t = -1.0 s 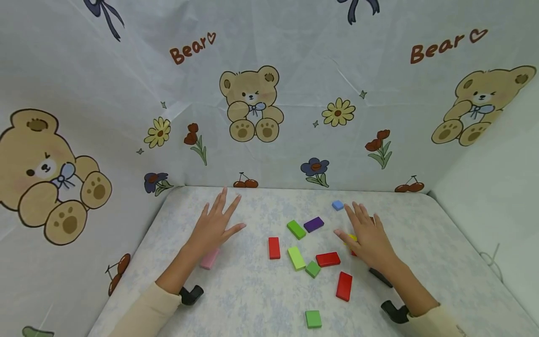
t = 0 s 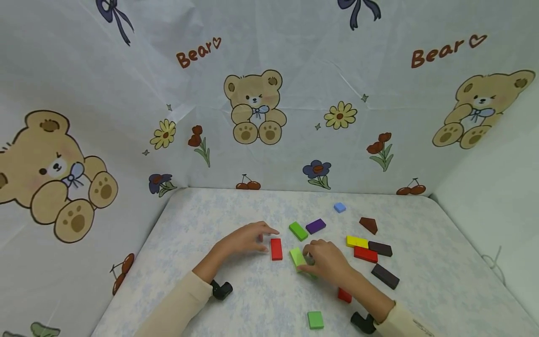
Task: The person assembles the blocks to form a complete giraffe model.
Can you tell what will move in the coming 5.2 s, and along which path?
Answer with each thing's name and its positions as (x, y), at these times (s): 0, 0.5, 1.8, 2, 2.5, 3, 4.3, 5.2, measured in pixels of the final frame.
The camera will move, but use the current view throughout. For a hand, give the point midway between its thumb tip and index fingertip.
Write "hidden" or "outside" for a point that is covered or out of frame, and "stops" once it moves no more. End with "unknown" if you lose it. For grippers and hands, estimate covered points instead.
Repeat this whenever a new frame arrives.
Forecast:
red rectangular block: (276, 249) (276, 250) (256, 258) stops
light green rectangular block: (298, 258) (296, 257) (272, 272) (269, 272) (265, 272) (260, 271) (255, 270) (255, 270)
left hand: (276, 244) (277, 248) (253, 260) stops
right hand: (305, 266) (305, 268) (283, 278) (279, 277) (276, 275) (272, 277) (277, 265) (303, 238)

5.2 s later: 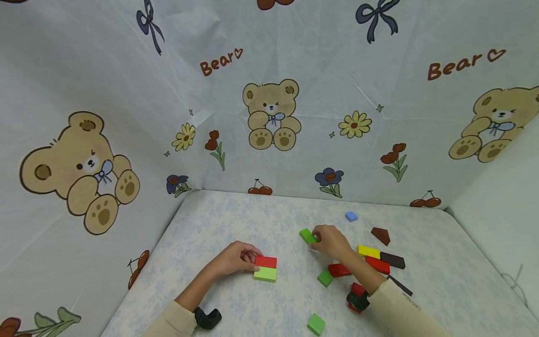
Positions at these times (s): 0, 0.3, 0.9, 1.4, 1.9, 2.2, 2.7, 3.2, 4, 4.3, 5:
green rectangular block: (309, 237) (308, 237) (299, 251) (293, 264) (290, 264) stops
right hand: (314, 243) (315, 244) (307, 255) (301, 266) (300, 268) (297, 268) (296, 269) (313, 248) (333, 235) (334, 235) (333, 240)

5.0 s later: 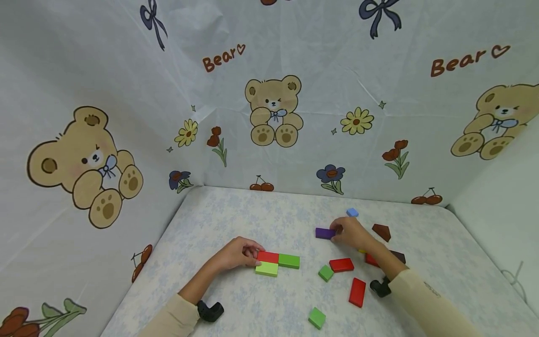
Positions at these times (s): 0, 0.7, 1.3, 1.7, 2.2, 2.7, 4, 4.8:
purple rectangular block: (326, 233) (316, 243) (305, 261) (299, 273) (295, 273) (290, 272) stops
right hand: (334, 237) (325, 247) (315, 266) (309, 277) (305, 279) (301, 281) (316, 275) (373, 275)

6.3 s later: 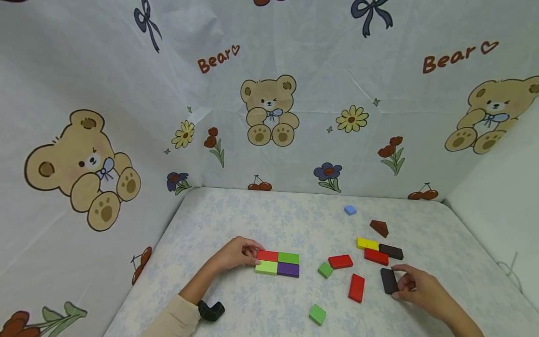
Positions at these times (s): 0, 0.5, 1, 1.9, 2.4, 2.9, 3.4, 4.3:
black rectangular block: (389, 281) (384, 280) (367, 275) (309, 278) (281, 287) (272, 291) (270, 290) (258, 283)
right hand: (396, 284) (391, 283) (375, 280) (314, 283) (285, 292) (277, 296) (273, 299) (261, 292)

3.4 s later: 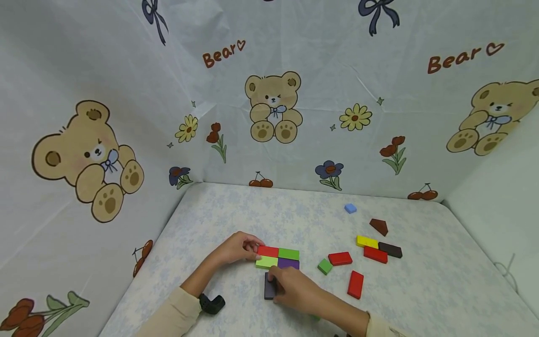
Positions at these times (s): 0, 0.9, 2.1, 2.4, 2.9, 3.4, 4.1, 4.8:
black rectangular block: (270, 286) (259, 279) stops
red rectangular block: (355, 285) (355, 285) (355, 285) (355, 285) (355, 285) (355, 283) (352, 282) (323, 281)
right hand: (274, 294) (262, 288) (319, 275) (344, 272) (365, 281) (359, 290) (357, 288) (326, 287)

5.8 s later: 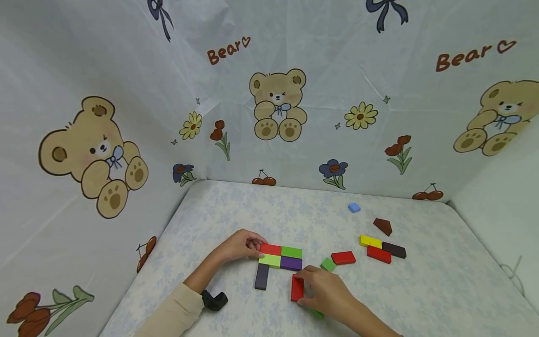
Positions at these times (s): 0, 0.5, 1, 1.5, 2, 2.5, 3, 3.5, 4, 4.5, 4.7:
green square block: (328, 265) (328, 265) (328, 265) (328, 265) (328, 265) (327, 265) (324, 266) (309, 271) (282, 292) (270, 300) (266, 298)
right hand: (299, 294) (299, 291) (300, 288) (301, 284) (331, 268) (333, 272) (330, 273) (314, 278) (288, 298) (275, 306) (272, 305)

